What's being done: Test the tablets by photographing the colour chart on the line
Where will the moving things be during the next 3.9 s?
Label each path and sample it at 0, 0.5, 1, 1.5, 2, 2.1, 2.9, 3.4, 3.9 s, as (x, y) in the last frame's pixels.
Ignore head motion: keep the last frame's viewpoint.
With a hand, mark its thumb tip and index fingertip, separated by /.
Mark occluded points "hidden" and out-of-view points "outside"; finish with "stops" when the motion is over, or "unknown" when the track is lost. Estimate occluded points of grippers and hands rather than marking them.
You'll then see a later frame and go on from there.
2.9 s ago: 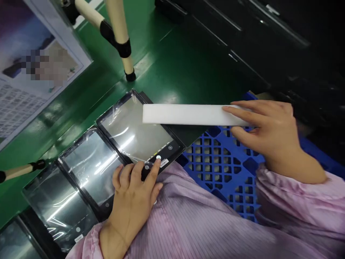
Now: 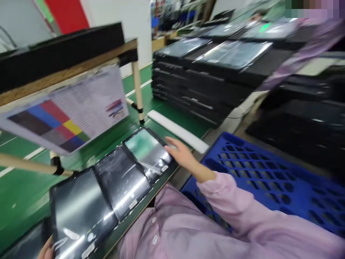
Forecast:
black tablet in film: hidden (66, 196) (57, 193) (86, 166) (87, 165) (87, 165) (86, 168) (92, 190) (92, 206)
right hand: (165, 146)/(164, 139) (108, 253)/(94, 187) (117, 171)/(102, 168) (122, 158)/(112, 164) (132, 158)/(120, 166) (132, 158)/(120, 166) (131, 158)/(121, 168) (128, 174)/(109, 155) (102, 184)/(92, 148)

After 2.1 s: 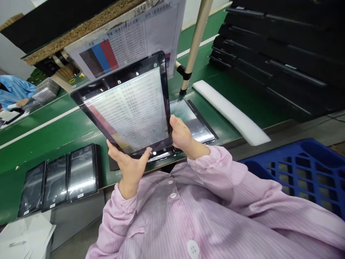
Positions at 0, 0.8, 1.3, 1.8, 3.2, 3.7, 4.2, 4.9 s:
black tablet in film: (128, 110) (127, 112) (130, 131) (131, 140) hidden hidden hidden (115, 153)
black tablet in film: (162, 154) (162, 154) hidden hidden (145, 132) (155, 133) (134, 132) (139, 124)
left hand: (150, 148)/(107, 140) (151, 149)/(107, 141) (111, 152)/(107, 140) (109, 156)/(108, 145) unknown
right hand: (171, 113)/(153, 122) (169, 113)/(154, 124) (164, 123)/(148, 107) (141, 123)/(136, 95) (141, 105)/(148, 104) (165, 103)/(166, 93) (192, 122)/(165, 108) (175, 113)/(154, 112)

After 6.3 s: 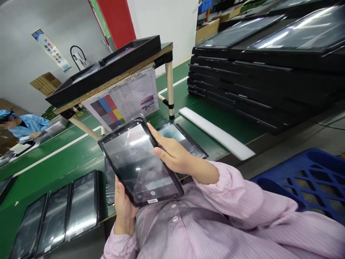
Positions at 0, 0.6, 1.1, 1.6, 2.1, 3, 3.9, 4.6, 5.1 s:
black tablet in film: (140, 163) (147, 159) stops
black tablet in film: (182, 141) (182, 141) (178, 141) (188, 144) (130, 145) (133, 140) (131, 144) (163, 148) (178, 148)
left hand: (119, 179)/(118, 166) (133, 161)/(132, 157) (155, 160)/(153, 152) (162, 151)/(163, 147) (113, 161)/(108, 154) (146, 164)/(110, 159) (121, 167)/(109, 156) (143, 154)/(140, 148) (165, 156)/(158, 144)
right hand: (153, 147)/(147, 122) (176, 123)/(175, 126) (181, 115)/(176, 118) (194, 106)/(185, 109) (153, 137)/(145, 120) (155, 132)/(143, 137) (156, 131)/(142, 133) (181, 117)/(169, 109) unknown

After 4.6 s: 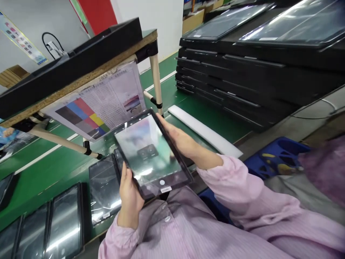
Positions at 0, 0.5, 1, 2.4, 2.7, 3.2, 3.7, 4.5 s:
black tablet in film: (151, 155) (167, 150) (167, 150) (167, 150) (167, 150) (167, 150) (167, 150) hidden
left hand: (129, 167)/(125, 158) (153, 167)/(146, 152) (130, 173)/(129, 164) (110, 190)/(109, 183) (107, 193)/(105, 187) outside outside (39, 240)/(13, 241)

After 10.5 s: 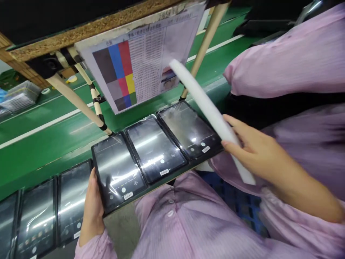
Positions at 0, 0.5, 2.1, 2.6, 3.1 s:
white foam strip: (213, 117) (144, 124) (184, 128) (206, 122) (224, 117)
black tray with three tablets: (155, 149) (150, 155) (157, 145) stops
left hand: (93, 174)/(97, 167) (92, 175)/(97, 165) (154, 181)/(157, 171) (174, 176)/(171, 165) (199, 161)/(196, 150)
right hand: (221, 140)/(221, 117) (191, 157)/(181, 131) (207, 122)/(195, 117) (229, 117)/(217, 113) (246, 113)/(235, 109)

